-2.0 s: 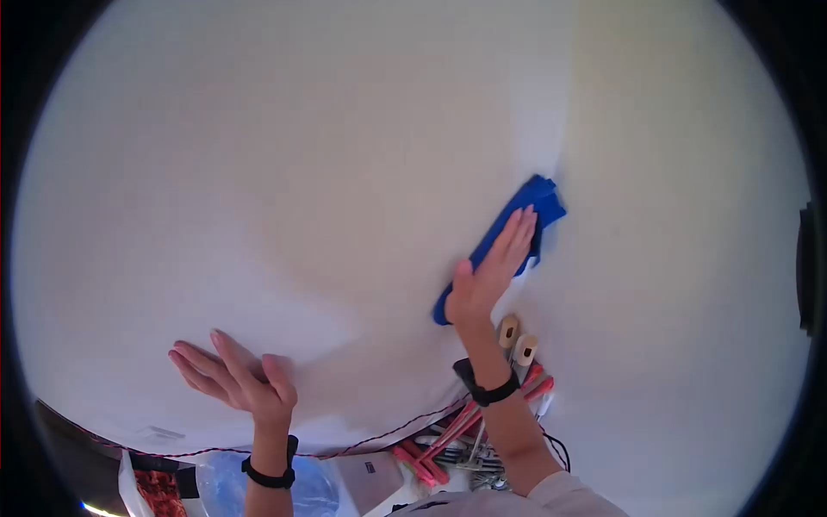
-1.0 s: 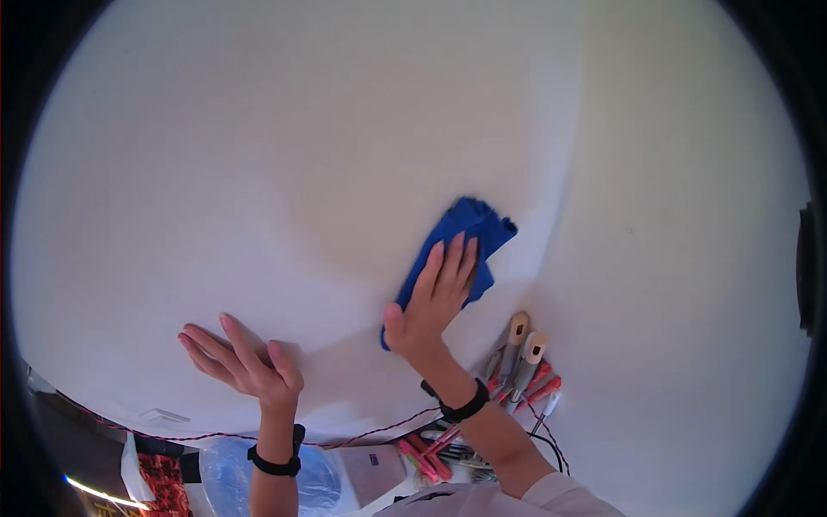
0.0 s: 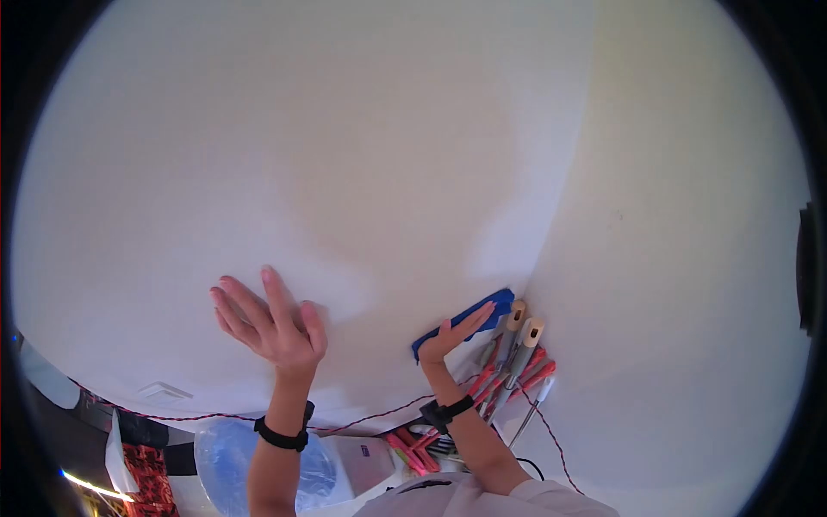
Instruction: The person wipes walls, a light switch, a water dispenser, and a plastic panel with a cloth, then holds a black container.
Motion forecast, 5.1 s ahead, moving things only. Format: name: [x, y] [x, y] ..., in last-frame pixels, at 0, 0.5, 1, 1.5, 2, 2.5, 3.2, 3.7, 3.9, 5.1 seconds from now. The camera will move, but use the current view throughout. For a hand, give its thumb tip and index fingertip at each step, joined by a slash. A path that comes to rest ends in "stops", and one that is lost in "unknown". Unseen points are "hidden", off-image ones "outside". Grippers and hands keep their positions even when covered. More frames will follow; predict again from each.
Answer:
blue cleaning cloth: [468, 321] [427, 255] [431, 261] [405, 292] [368, 331] [375, 338] [411, 337] [458, 327] [427, 342] [443, 342]
left hand: [303, 304]/[262, 267] [299, 304]/[262, 268] [255, 351]/[211, 323] [272, 339]/[222, 313] [282, 361]/[232, 322] [265, 369]/[186, 355] [278, 367]/[190, 355] [288, 364]/[189, 357] [282, 361]/[191, 357] [280, 359]/[192, 355]
right hand: [448, 318]/[491, 303] [367, 279]/[427, 225] [380, 277]/[430, 229] [358, 295]/[417, 259] [332, 331]/[379, 300] [336, 364]/[388, 304] [369, 353]/[445, 311] [415, 342]/[486, 306] [381, 355]/[451, 326] [398, 353]/[469, 324]

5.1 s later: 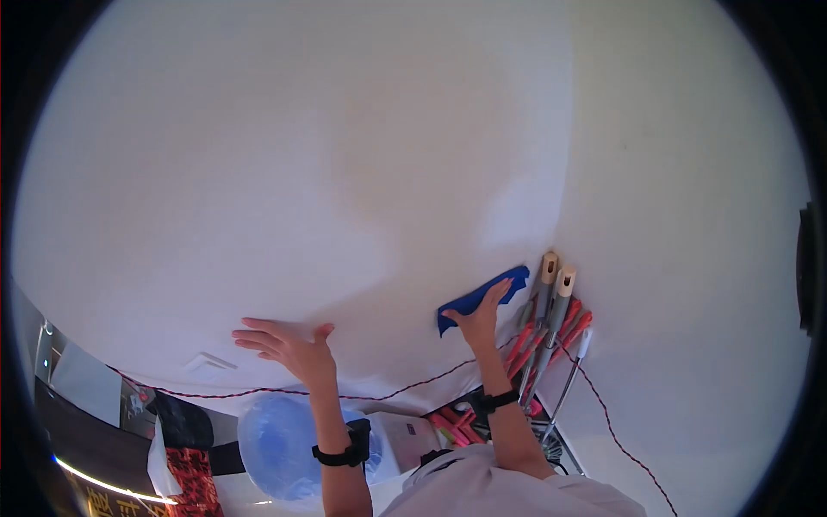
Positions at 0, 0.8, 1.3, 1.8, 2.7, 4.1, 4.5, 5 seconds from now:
blue cleaning cloth: [482, 297] [465, 309] [452, 317] [408, 342] [477, 307] [480, 309] [405, 342] [425, 326]
left hand: [329, 318]/[244, 318] [320, 342]/[245, 354] [326, 338]/[254, 353] [323, 344]/[257, 354] [324, 341]/[262, 353] [309, 361]/[260, 361] [321, 374]/[272, 360] [289, 448]/[262, 426]
right hand: [440, 311]/[505, 278] [429, 327]/[490, 291] [420, 329]/[475, 298] [380, 359]/[426, 322] [456, 316]/[514, 280] [457, 319]/[516, 284] [375, 355]/[440, 320] [395, 341]/[463, 300]

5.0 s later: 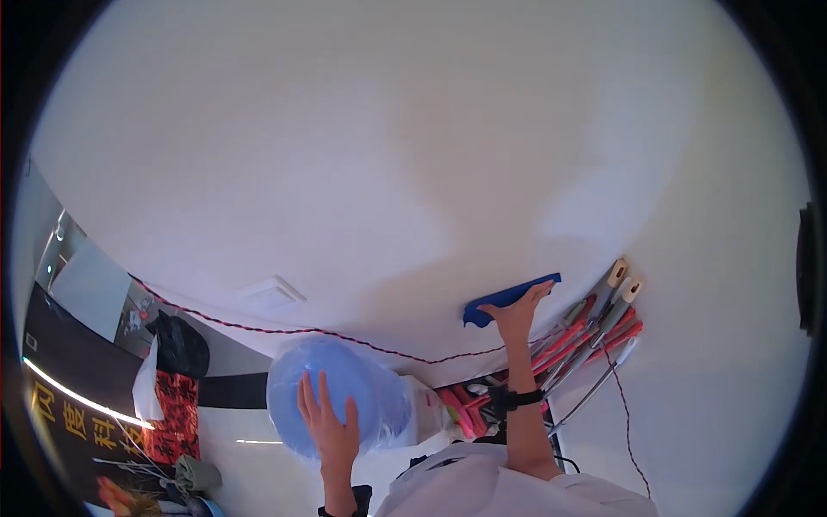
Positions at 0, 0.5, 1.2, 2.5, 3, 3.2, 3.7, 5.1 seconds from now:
blue cleaning cloth: [509, 297] [456, 312] [521, 296] [434, 328] [421, 333] stops
right hand: [476, 305]/[550, 280] [420, 319]/[494, 296] [494, 297]/[563, 277] [406, 325]/[475, 316] [400, 321]/[461, 313] [430, 317]/[468, 311] [425, 333]/[464, 315] [411, 336]/[438, 328]

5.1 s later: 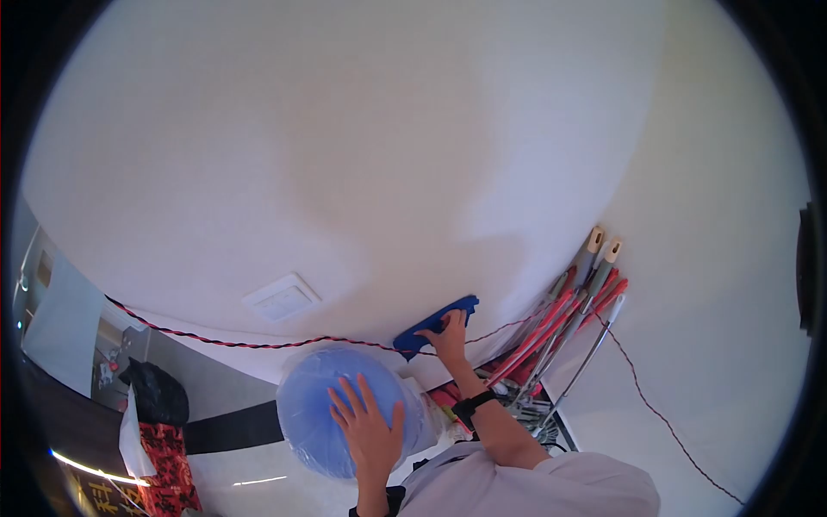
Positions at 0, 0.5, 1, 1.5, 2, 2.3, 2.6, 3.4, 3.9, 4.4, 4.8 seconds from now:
blue cleaning cloth: [434, 323] [465, 302] [481, 295] [414, 327] [476, 300] [505, 280] [467, 288] [444, 307] [484, 277] [414, 314] [430, 313]
right hand: [417, 331]/[444, 317] [450, 304]/[482, 294] [467, 296]/[500, 282] [397, 332]/[433, 314] [459, 303]/[494, 291] [489, 280]/[523, 268] [446, 292]/[487, 276] [423, 313]/[465, 296] [466, 276]/[505, 266] [394, 316]/[434, 303] [410, 318]/[451, 303]

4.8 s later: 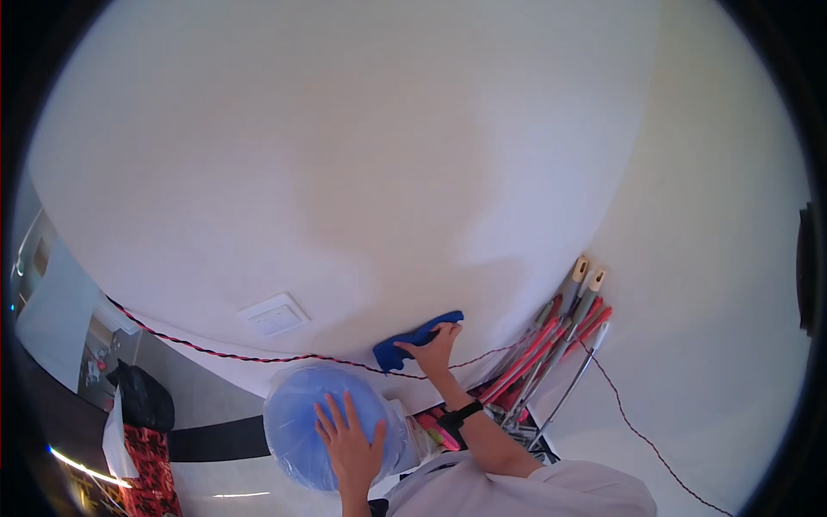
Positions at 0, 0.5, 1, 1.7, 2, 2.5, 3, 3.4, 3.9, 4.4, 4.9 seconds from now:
blue cleaning cloth: [415, 337] [482, 304] [392, 333] [425, 325] [478, 299] [387, 333] [414, 334] [483, 297] [393, 327] [401, 336] [484, 280]
right hand: [395, 341]/[435, 328] [472, 303]/[503, 293] [370, 336]/[417, 322] [404, 326]/[449, 314] [469, 291]/[501, 287] [370, 333]/[412, 317] [397, 335]/[436, 321] [473, 292]/[506, 283] [372, 327]/[411, 312] [384, 339]/[422, 323] [469, 274]/[510, 264]

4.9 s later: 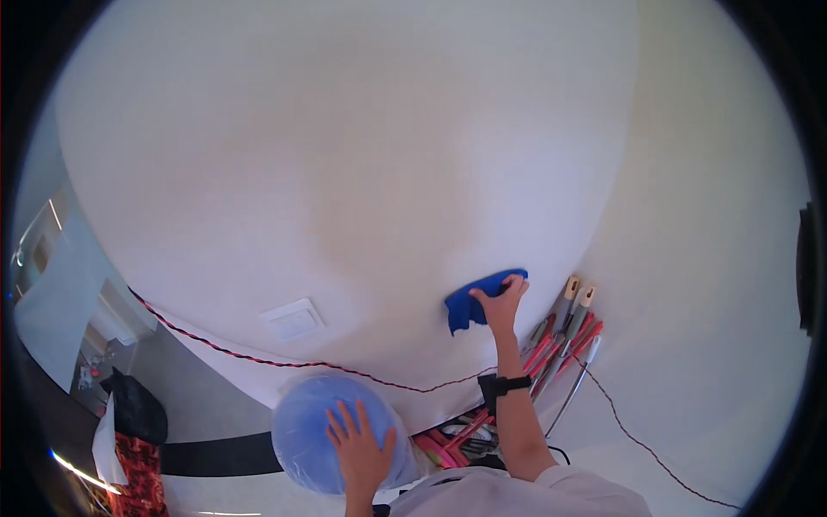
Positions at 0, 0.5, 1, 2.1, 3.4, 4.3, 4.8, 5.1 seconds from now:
blue cleaning cloth: [482, 295] [409, 295] [428, 321] [395, 301] [427, 295] [356, 338] [348, 308] [353, 332]
right hand: [468, 290]/[506, 280] [390, 288]/[432, 277] [412, 319]/[448, 306] [373, 303]/[415, 289] [411, 294]/[437, 280] [348, 360]/[347, 331] [335, 325]/[344, 295] [348, 345]/[349, 324]

